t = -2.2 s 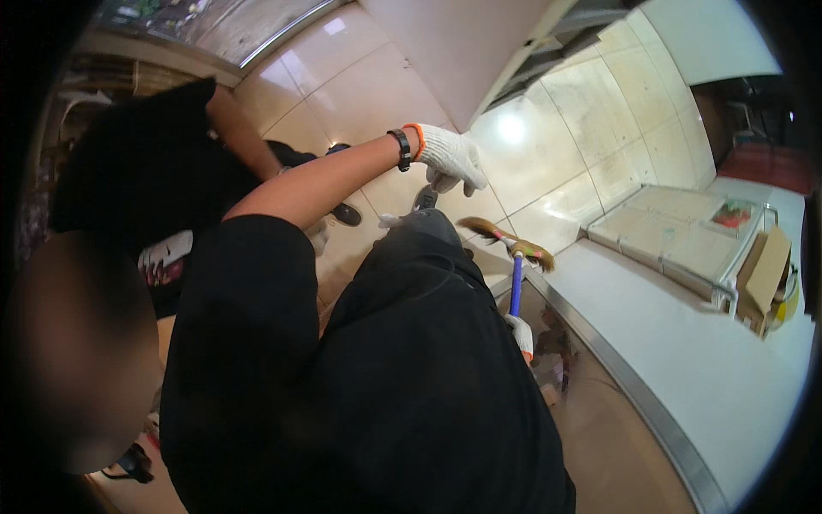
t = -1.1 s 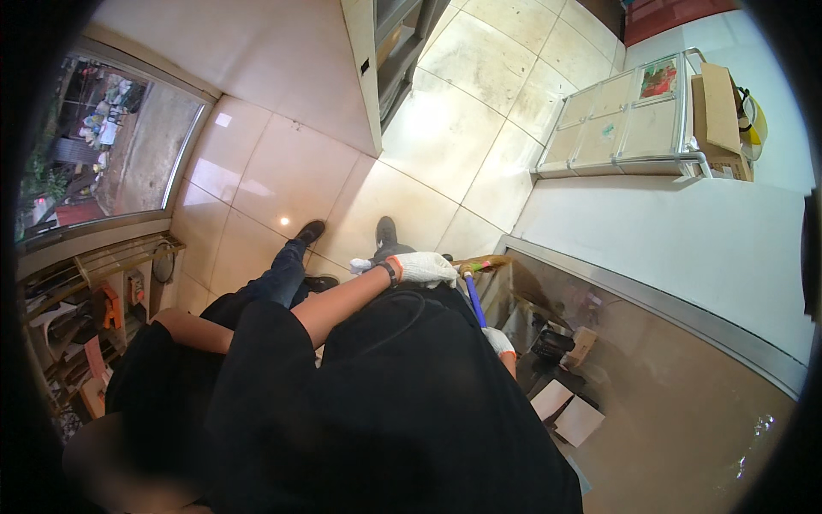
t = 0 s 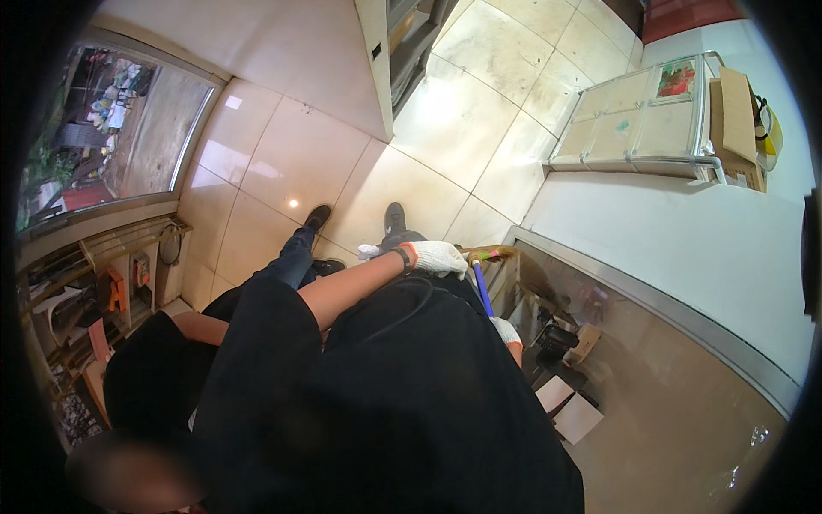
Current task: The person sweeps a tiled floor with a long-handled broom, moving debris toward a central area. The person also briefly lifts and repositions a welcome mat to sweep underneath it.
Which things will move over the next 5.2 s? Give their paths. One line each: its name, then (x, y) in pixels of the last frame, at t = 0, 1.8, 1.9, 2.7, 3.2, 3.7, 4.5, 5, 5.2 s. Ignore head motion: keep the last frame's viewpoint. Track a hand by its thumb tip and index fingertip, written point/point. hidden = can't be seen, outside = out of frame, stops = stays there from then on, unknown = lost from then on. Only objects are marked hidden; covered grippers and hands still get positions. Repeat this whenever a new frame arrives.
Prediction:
straw broom with blue handle: (479, 275) (513, 113) (512, 118) (422, 182) (493, 63) (505, 34) (538, 165) (569, 27) (562, 50)
left hand: (467, 268)/(457, 280) (394, 282)/(391, 291) (399, 285)/(396, 293) (424, 251)/(418, 261) (442, 190)/(444, 201) (517, 98)/(520, 107) (462, 30)/(463, 38) outside outside
right hand: (485, 320)/(485, 322) (519, 140)/(526, 146) (520, 140)/(529, 145) (461, 166)/(460, 166) (536, 68)/(537, 72) (547, 49)/(546, 51) (544, 193)/(543, 206) (567, 50)/(563, 55) (567, 74)/(566, 82)

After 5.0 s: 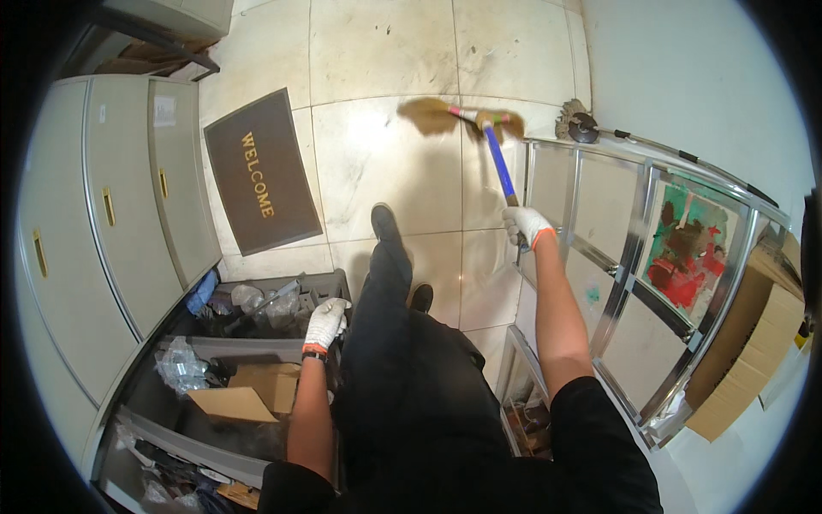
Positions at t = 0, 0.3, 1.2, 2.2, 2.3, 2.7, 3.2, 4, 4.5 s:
straw broom with blue handle: (492, 141) (499, 222) (452, 178) (317, 166) (276, 224) (225, 274) (308, 72) (187, 254) (300, 144)
left hand: (341, 301)/(349, 308) (325, 299)/(332, 305) (153, 246)/(156, 256) (179, 128)/(178, 134) (155, 158)/(160, 154) (246, 7)/(238, 13) outside (207, 87)/(200, 82) (179, 122)/(176, 113)
right hand: (507, 218)/(504, 232) (515, 340)/(516, 342) (400, 302)/(399, 309) (209, 242)/(221, 252) (175, 282)/(183, 290) (181, 277)/(184, 277) (192, 119)/(221, 120) (116, 237)/(123, 243) (212, 139)/(227, 140)

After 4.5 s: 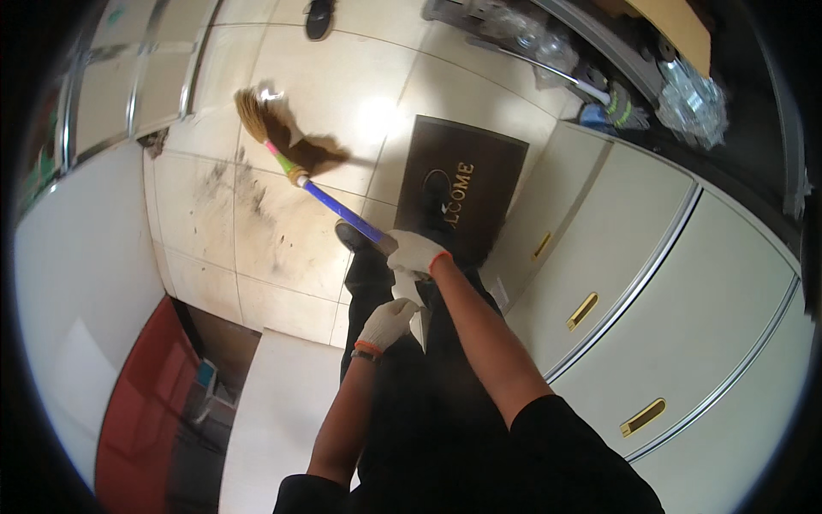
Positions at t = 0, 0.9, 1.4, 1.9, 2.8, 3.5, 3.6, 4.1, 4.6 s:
straw broom with blue handle: (315, 191) (535, 230) (444, 320) (412, 331) (381, 305) (380, 315) (378, 311) (418, 291) (361, 293)
left hand: (412, 302)/(415, 310) (280, 331)/(289, 338) (276, 283)/(277, 291) (401, 262)/(391, 262) (425, 305)/(427, 281) (358, 295)/(359, 291) (353, 294)/(354, 291) (404, 269)/(409, 270) (325, 311)/(326, 309)
right hand: (398, 256)/(391, 240) (505, 333)/(499, 331) (416, 374)/(402, 382) (371, 369)/(355, 372) (327, 286)/(316, 271) (348, 294)/(348, 281) (345, 290)/(343, 279) (413, 261)/(416, 244) (304, 299)/(293, 290)

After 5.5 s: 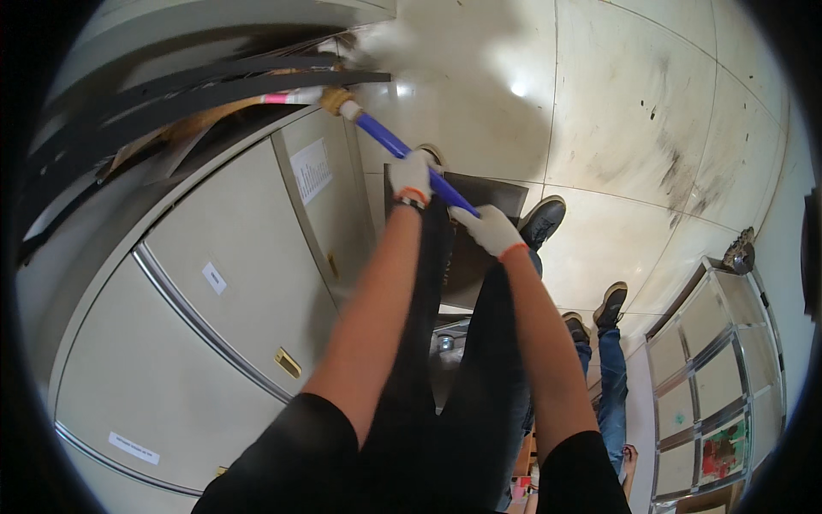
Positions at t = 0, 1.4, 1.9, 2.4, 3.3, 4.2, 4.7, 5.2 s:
straw broom with blue handle: (367, 123) (524, 221) (433, 92) (462, 90) (527, 186) (658, 162) (632, 399) (521, 416)
left hand: (427, 155)/(427, 158) (570, 303)/(554, 293) (464, 146)/(446, 141) (483, 153)/(474, 156) (413, 336)/(426, 328) (418, 382)/(427, 376) unknown
right hand: (453, 213)/(470, 235) (565, 380)/(558, 402) (463, 208)/(455, 238) (468, 222)/(461, 253) (613, 261)/(626, 253) (726, 272)/(726, 262) (584, 450)/(581, 426) (450, 449)/(448, 439)

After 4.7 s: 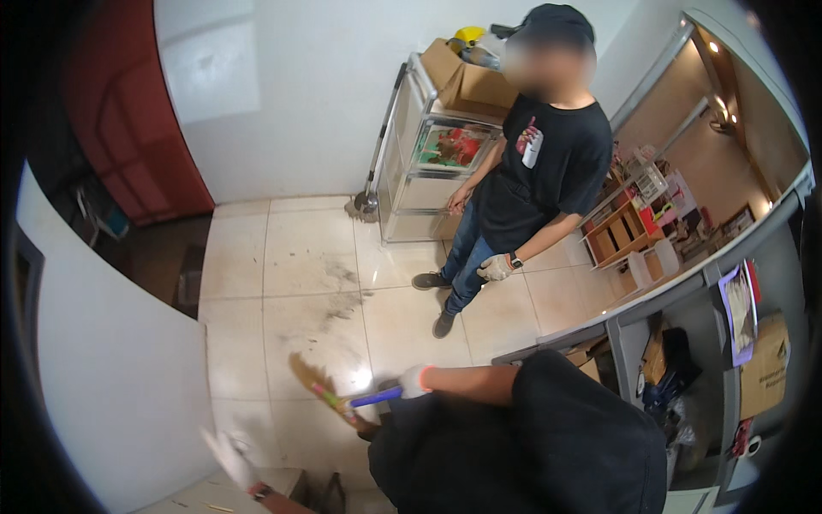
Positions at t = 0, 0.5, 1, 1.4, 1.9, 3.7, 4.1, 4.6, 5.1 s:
straw broom with blue handle: (362, 402) (470, 390) (394, 368) (318, 325) (383, 353) (388, 246) (333, 200) (355, 197) (276, 203)
left hand: (220, 433)/(202, 424) (292, 403)/(292, 399) (357, 460)/(364, 460) (337, 405)/(344, 406) (281, 462)/(287, 466) (298, 293)/(301, 302) (294, 295)/(298, 305) (81, 246)/(64, 256) unknown
right hand: (402, 399)/(407, 394) (504, 425)/(510, 423) (404, 395)/(407, 400) (366, 353)/(370, 357) (396, 372)/(400, 377) (422, 269)/(429, 273) (334, 219)/(338, 221) (382, 207)/(385, 204) (301, 203)/(303, 201)

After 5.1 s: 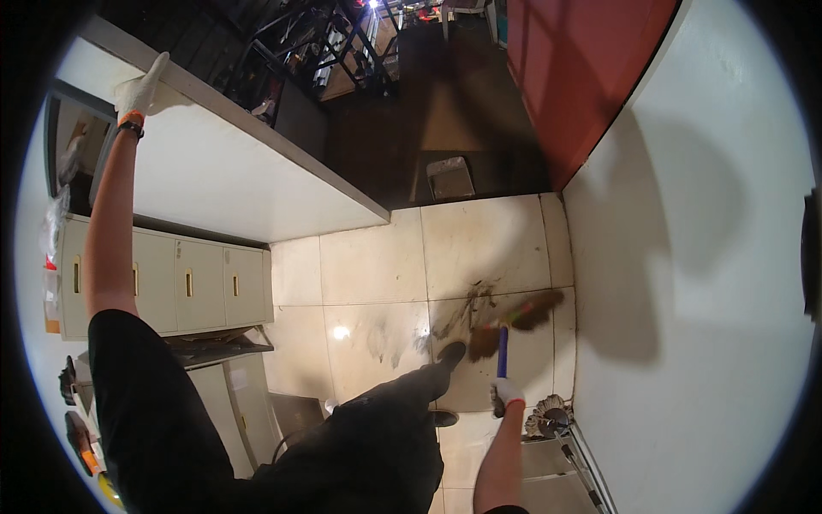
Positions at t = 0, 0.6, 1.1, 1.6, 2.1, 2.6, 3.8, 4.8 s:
straw broom with blue handle: (503, 338) (539, 420) (516, 290) (542, 311) (565, 287) (461, 316) (348, 429) (353, 268)
left hand: (164, 58)/(141, 77) (165, 74)/(146, 94) unknown
right hand: (494, 383)/(494, 389) (530, 443)/(526, 448) (528, 357)/(529, 357) (542, 344)/(542, 351) (595, 346)/(598, 346) (556, 311)/(563, 309) (378, 416)/(381, 407) (396, 281)/(404, 271)

